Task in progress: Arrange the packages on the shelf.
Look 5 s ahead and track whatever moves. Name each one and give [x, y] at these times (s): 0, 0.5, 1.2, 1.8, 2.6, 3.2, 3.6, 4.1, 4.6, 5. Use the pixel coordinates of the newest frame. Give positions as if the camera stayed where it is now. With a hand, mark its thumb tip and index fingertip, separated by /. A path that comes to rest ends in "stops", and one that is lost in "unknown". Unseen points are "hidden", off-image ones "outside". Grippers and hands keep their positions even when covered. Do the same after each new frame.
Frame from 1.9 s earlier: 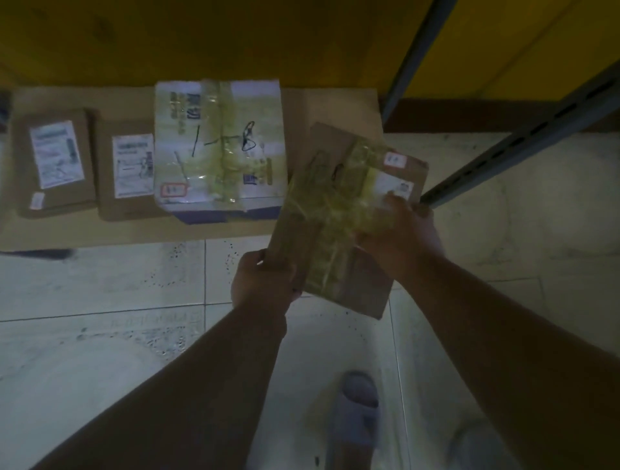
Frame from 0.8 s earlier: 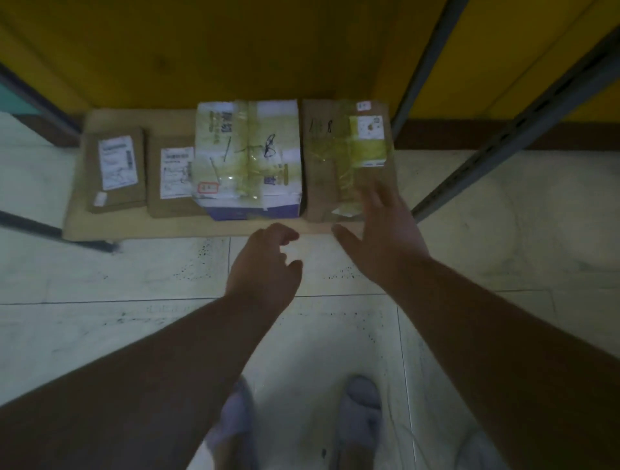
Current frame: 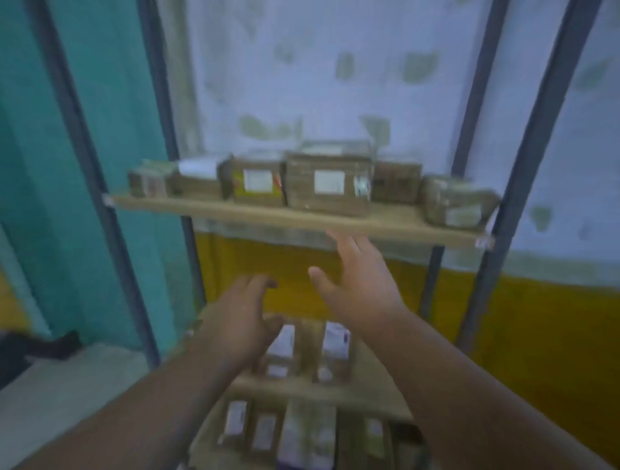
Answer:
small tape-wrapped box with pale green top: [153, 179] [153, 179] [150, 172] [137, 165] [118, 162] [150, 171] [142, 174] stops
small brown box with white top label: [203, 176] [203, 176] [191, 170] [172, 167] [183, 171] stops
brown box with yellow and red print: [259, 177] [259, 177] [259, 177] [259, 177] [245, 175] [239, 173] [235, 170] [245, 174] [247, 175] [236, 169]
left hand: [282, 315]/[277, 281] [157, 194]/[157, 172] [130, 174]/[144, 170] [138, 164]/[145, 143] [168, 167]/[177, 140] [144, 173]/[153, 164] [186, 168]/[196, 149] [264, 172]/[274, 143] [256, 185]/[259, 155] [279, 164]/[284, 147]
right hand: [311, 265]/[325, 224] [178, 172]/[192, 142] [179, 168]/[186, 157] [164, 162]/[179, 144] [226, 167]/[235, 156] [224, 169]/[231, 156] [225, 164]/[235, 147] [305, 168]/[325, 138] [315, 165]/[326, 146] [307, 162]/[317, 151]

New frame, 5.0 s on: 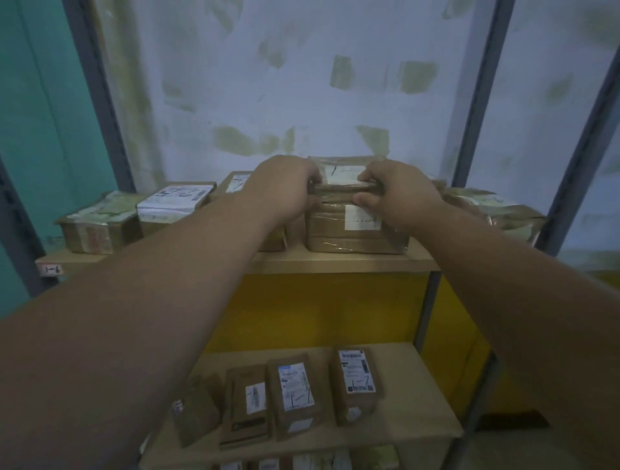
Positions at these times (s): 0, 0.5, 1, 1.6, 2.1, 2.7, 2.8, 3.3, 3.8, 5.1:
large brown box wrapped in clear tape: [354, 205] [353, 208] [332, 197] [332, 197] [332, 197] [332, 197] [332, 197] [358, 207] [348, 207] [355, 205]
medium brown box with black print: hidden hidden [464, 196] [451, 177] [478, 212] [469, 214] [466, 214] [462, 210] [454, 212] [492, 214]
crumpled tape-wrapped parcel: [496, 213] [496, 213] [474, 221] [471, 217] [478, 216] [489, 218] [491, 219] [523, 208] [523, 208] [520, 219]
left hand: [319, 201]/[318, 177] [319, 198]/[318, 177] [459, 193]/[447, 175] [445, 197]/[440, 182] [460, 186]/[460, 188] [449, 222]/[454, 196] [449, 223]/[452, 196] [401, 224]/[397, 168] [379, 221]/[383, 167] [455, 220]/[459, 189]
right hand: [352, 195]/[359, 180] [362, 192]/[364, 176] [487, 199]/[483, 186] [482, 219]/[481, 218] [484, 218]/[483, 217] [489, 220]/[485, 219] [490, 221]/[485, 218] [432, 222]/[425, 187] [430, 220]/[423, 189] [494, 220]/[483, 200]

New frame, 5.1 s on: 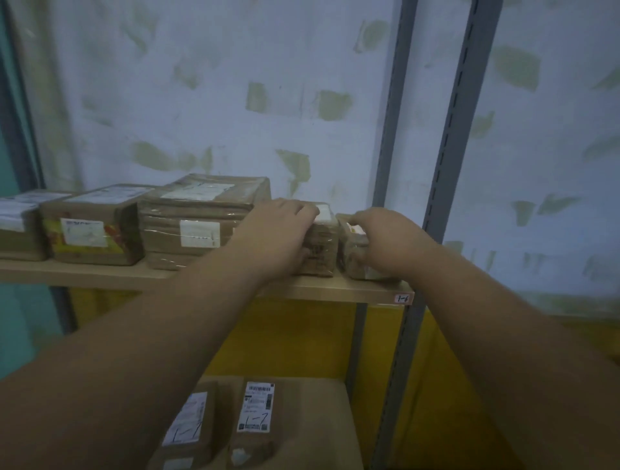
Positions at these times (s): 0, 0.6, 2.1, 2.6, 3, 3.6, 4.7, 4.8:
medium brown box with black print: [310, 239] [248, 246] hidden hidden hidden hidden hidden hidden
crumpled tape-wrapped parcel: [366, 248] [302, 263] hidden hidden hidden hidden hidden hidden
flat brown box with black printed mark: hidden hidden [142, 426] [134, 437] [130, 437] [128, 450] [134, 431] [134, 428]
left hand: [305, 245]/[313, 214] [98, 403]/[105, 370] [34, 451]/[69, 428] outside [76, 468]/[72, 459] [52, 458]/[56, 445] outside/[96, 452] [93, 461]/[103, 441]
right hand: [354, 248]/[351, 227] [115, 345]/[135, 308] [104, 469]/[113, 439] outside/[115, 461] [100, 468]/[130, 436] [147, 410]/[154, 392] [123, 444]/[130, 431] [139, 435]/[145, 423]

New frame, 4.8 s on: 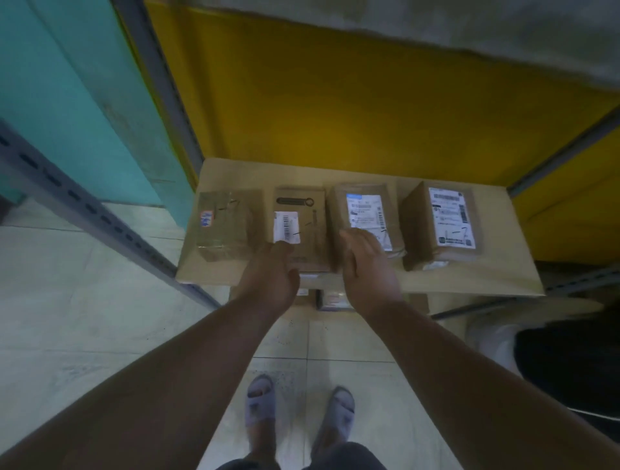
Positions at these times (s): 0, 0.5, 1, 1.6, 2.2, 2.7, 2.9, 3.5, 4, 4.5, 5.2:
small taped box with red sticker: [227, 224] [227, 224] [227, 224] [227, 224] [229, 223] [243, 215] [240, 220] [250, 233] hidden hidden hidden
flat brown box with black printed mark: [299, 228] [299, 231] [299, 231] [299, 231] [299, 226] [326, 226] [328, 229] [334, 238] hidden hidden hidden
brown box with blue-marked label: [366, 222] [380, 224] [455, 234] [448, 234] [436, 234] [436, 234] [436, 234] [436, 234] hidden hidden hidden
brown box with barcode and QR label: [444, 225] [455, 219] [515, 232] [509, 228] [509, 228] [509, 228] [509, 228] [509, 228] hidden hidden hidden
flat brown mailer with label and small sticker: hidden hidden hidden hidden hidden hidden [270, 290] [270, 290] [270, 290] [258, 290] [256, 284]
left hand: [296, 267]/[293, 247] [374, 258]/[387, 226] [449, 262]/[466, 237] [427, 265]/[411, 235] [245, 248]/[235, 216] [247, 241]/[250, 216] [245, 260]/[253, 233] [297, 355]/[294, 331] [268, 312]/[266, 295] [256, 309]/[263, 293] [300, 309]/[307, 298]
right hand: [349, 249]/[342, 233] [432, 251]/[447, 209] [504, 269]/[516, 225] [468, 255]/[463, 219] [293, 275]/[294, 244] [319, 268]/[319, 240] [323, 270]/[331, 237] [335, 345]/[338, 316] [292, 311]/[294, 296] [286, 305]/[290, 288] [329, 311]/[329, 299]

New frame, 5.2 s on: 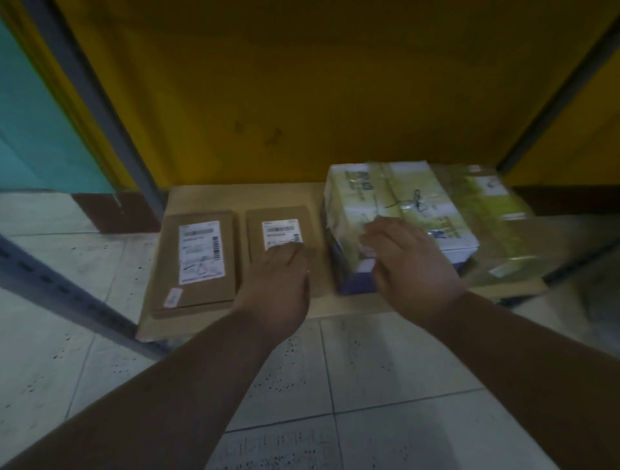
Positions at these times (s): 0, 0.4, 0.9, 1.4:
white and blue taped box: [397, 218] [404, 220] [411, 216] [412, 217]
left hand: [301, 282]/[313, 254] [389, 259]/[397, 212] [415, 264]/[430, 214] [420, 255]/[444, 213]
right hand: [377, 262]/[365, 242] [465, 258]/[458, 229] [476, 275]/[486, 231] [475, 265]/[482, 231]

